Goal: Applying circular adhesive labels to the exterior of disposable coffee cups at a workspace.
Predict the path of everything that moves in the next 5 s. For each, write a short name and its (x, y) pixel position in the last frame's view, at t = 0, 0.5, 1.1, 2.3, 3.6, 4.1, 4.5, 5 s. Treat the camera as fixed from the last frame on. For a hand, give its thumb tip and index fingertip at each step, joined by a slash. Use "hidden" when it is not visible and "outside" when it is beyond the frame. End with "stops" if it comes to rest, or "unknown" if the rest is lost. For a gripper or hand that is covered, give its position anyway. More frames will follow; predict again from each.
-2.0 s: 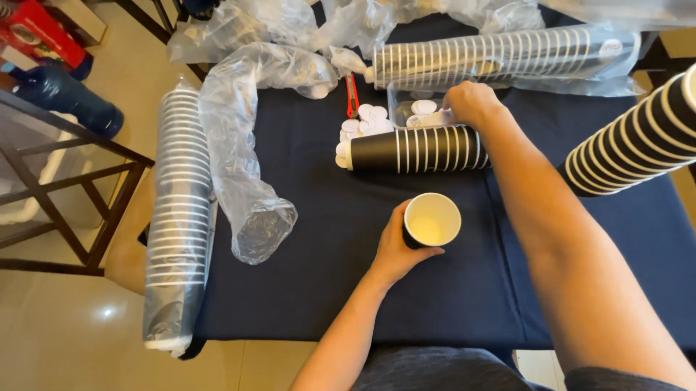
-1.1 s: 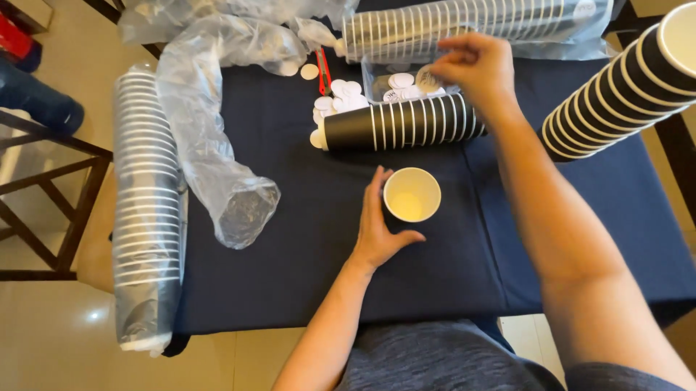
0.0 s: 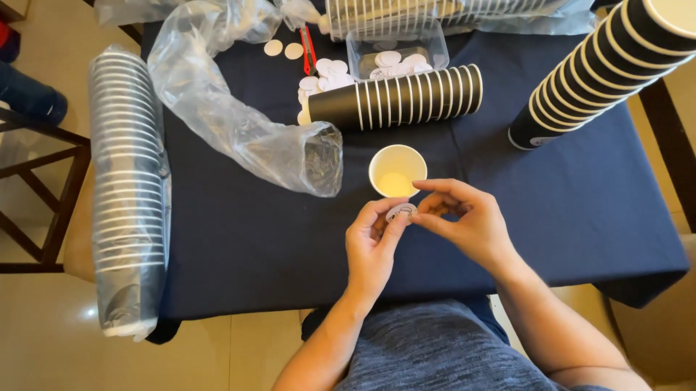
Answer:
round white logo sticker: (401, 213) (407, 215) (423, 229) (421, 235) stops
left hand: (407, 213)/(407, 198) (412, 217)/(410, 199) (423, 233)/(424, 209) (429, 238)/(425, 219) stops
right hand: (415, 220)/(414, 183) (422, 213)/(424, 177) (437, 227)/(439, 184) (439, 242)/(437, 185) (440, 244)/(442, 183) (442, 243)/(448, 178) (444, 243)/(444, 174) (442, 245)/(439, 181)

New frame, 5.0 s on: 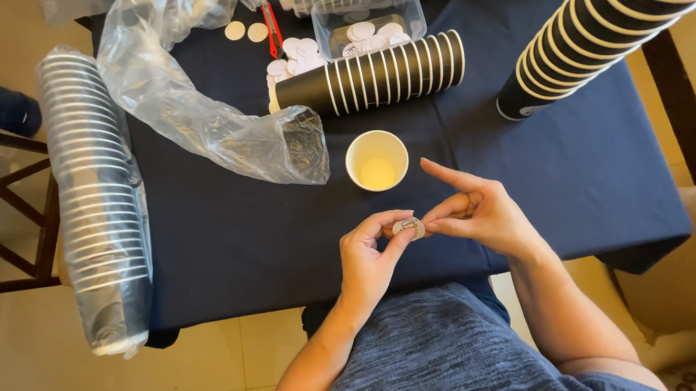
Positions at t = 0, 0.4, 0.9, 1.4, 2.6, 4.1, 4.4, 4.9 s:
left hand: (417, 229)/(412, 210) (416, 229)/(412, 211) (415, 228)/(412, 212) (416, 227)/(414, 214) (427, 238)/(423, 220) (424, 236)/(420, 216) (423, 232)/(417, 217) (420, 235)/(413, 212)
right hand: (431, 232)/(423, 163) (430, 231)/(423, 164) (430, 230)/(421, 165) (430, 234)/(421, 168) (435, 237)/(413, 179) (421, 224)/(422, 214) (422, 222)/(422, 218) (418, 214)/(418, 216)

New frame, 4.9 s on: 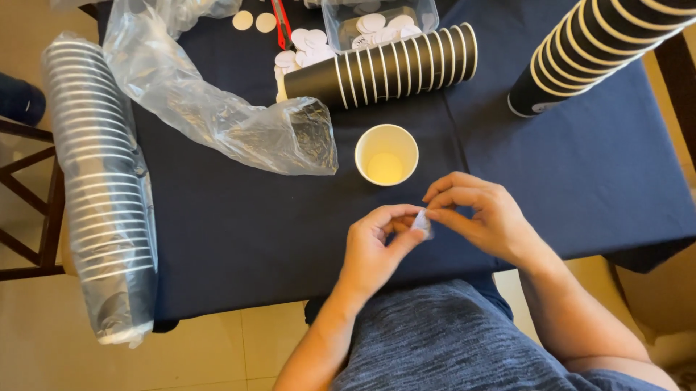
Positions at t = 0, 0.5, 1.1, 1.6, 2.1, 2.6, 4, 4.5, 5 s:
black paper cup: (386, 155) (386, 155) (386, 155) (386, 155) (385, 162) (390, 176) (394, 229) (395, 191) (409, 190)
round white logo sticker: (422, 223) (416, 219) (457, 165) (454, 185) (422, 90) (445, 60) (528, 141) (513, 158) (499, 124)
left hand: (429, 232)/(422, 209) (416, 208)/(410, 183) (267, 70)/(267, 45) (267, 43)/(274, 27) (406, 204)/(345, 128) (413, 197)/(398, 166) (392, 288)/(405, 188) (436, 230)/(366, 178) (421, 235)/(396, 166)
right hand: (427, 211)/(427, 213) (422, 204)/(426, 208) (473, 165)/(475, 169) (470, 184)/(469, 186) (409, 201)/(427, 103) (421, 153)/(447, 79) (452, 253)/(524, 159) (406, 241)/(504, 174) (427, 236)/(492, 140)

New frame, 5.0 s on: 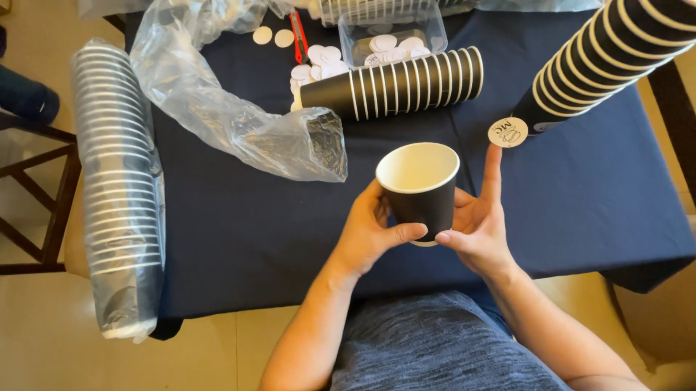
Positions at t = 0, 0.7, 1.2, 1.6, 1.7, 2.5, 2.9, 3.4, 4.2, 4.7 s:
black paper cup: (420, 192) (407, 184) (409, 195) (411, 196) (411, 196) (410, 195) (410, 196) (409, 196) (420, 203) (418, 206)
round white logo sticker: (508, 133) (438, 197) (422, 206) (421, 208) (421, 208) (419, 207) (420, 209) (419, 210) (426, 216) (423, 219)
left hand: (430, 236)/(407, 170) (415, 204)/(369, 147) (411, 206)/(380, 158) (400, 195)/(385, 160) (400, 195)/(385, 161) (409, 201)/(383, 161) (417, 206)/(385, 160) (414, 205)/(381, 160) (418, 210)/(389, 164) (407, 207)/(389, 168)
right hand: (435, 238)/(500, 148) (453, 198)/(456, 201) (433, 202)/(435, 210) (433, 203)/(436, 210) (432, 202)/(437, 210) (432, 203)/(436, 209) (432, 204)/(436, 208) (430, 204)/(433, 205) (422, 201)/(437, 144) (433, 209)/(434, 174)

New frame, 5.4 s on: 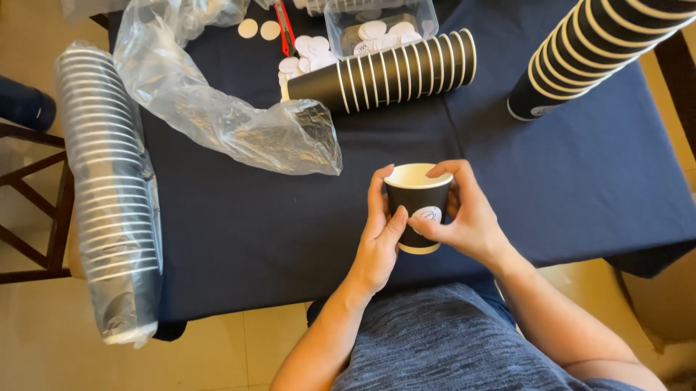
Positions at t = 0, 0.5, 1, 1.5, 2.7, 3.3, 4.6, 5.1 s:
black paper cup: (419, 204) (422, 211) (418, 208) (413, 209) (475, 120) (485, 77) stops
round white logo sticker: (427, 217) (425, 224) (421, 222) (413, 222) hidden (472, 107) stops
short stack of black paper cups: (381, 75) (381, 75) (381, 75) (381, 75) (381, 75) (377, 78) (352, 97) (347, 105)
black paper cup: (314, 89) (314, 89) (314, 89) (314, 89) (314, 89) (317, 92) (290, 125) (291, 141)
left hand: (402, 205)/(388, 165) (402, 210)/(393, 170) (431, 230)/(386, 171) (389, 207)/(382, 171) (414, 172)/(381, 108) (316, 129)/(296, 68) (307, 156)/(283, 102) (302, 163)/(282, 116)
right hand: (413, 223)/(432, 174) (432, 218)/(431, 171) (432, 193)/(425, 174) (419, 203)/(419, 165) (445, 143)/(491, 94) (451, 151)/(517, 99) (454, 138)/(456, 106) (394, 157)/(383, 121)

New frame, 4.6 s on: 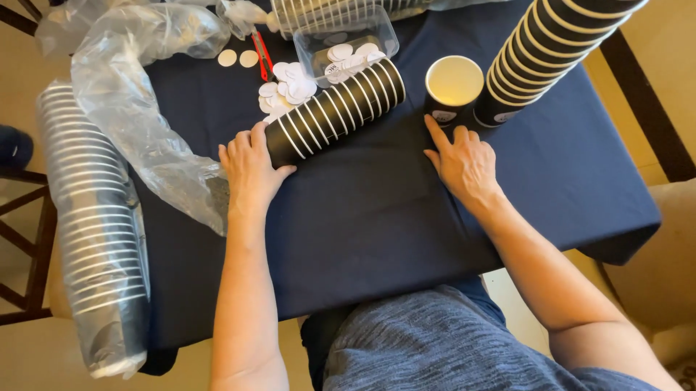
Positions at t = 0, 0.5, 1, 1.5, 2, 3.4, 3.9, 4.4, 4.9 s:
short stack of black paper cups: (329, 115) (325, 123) (344, 138) (349, 119) (344, 98) stops
black paper cup: (272, 146) (274, 160) (282, 183) (267, 228) (339, 223) (335, 196) (248, 169) (250, 125) (250, 122)
black paper cup: hidden hidden (306, 165) (274, 188) (347, 188) (353, 175) (364, 163) (362, 164) (355, 167)
left hand: (290, 174)/(264, 124) (286, 181)/(263, 137) (302, 203)/(272, 162) (297, 219)/(262, 208) (360, 226)/(343, 193) (365, 216)/(327, 183) (265, 207)/(233, 149) (251, 157)/(242, 106) (275, 146)/(235, 90)
right hand: (428, 148)/(427, 118) (373, 169)/(360, 136) (340, 178)/(298, 139) (320, 162)/(306, 99) (337, 74)/(338, 65) (356, 174)/(366, 184) (387, 140)/(391, 158) (386, 148)/(391, 169) (375, 151)/(385, 173)

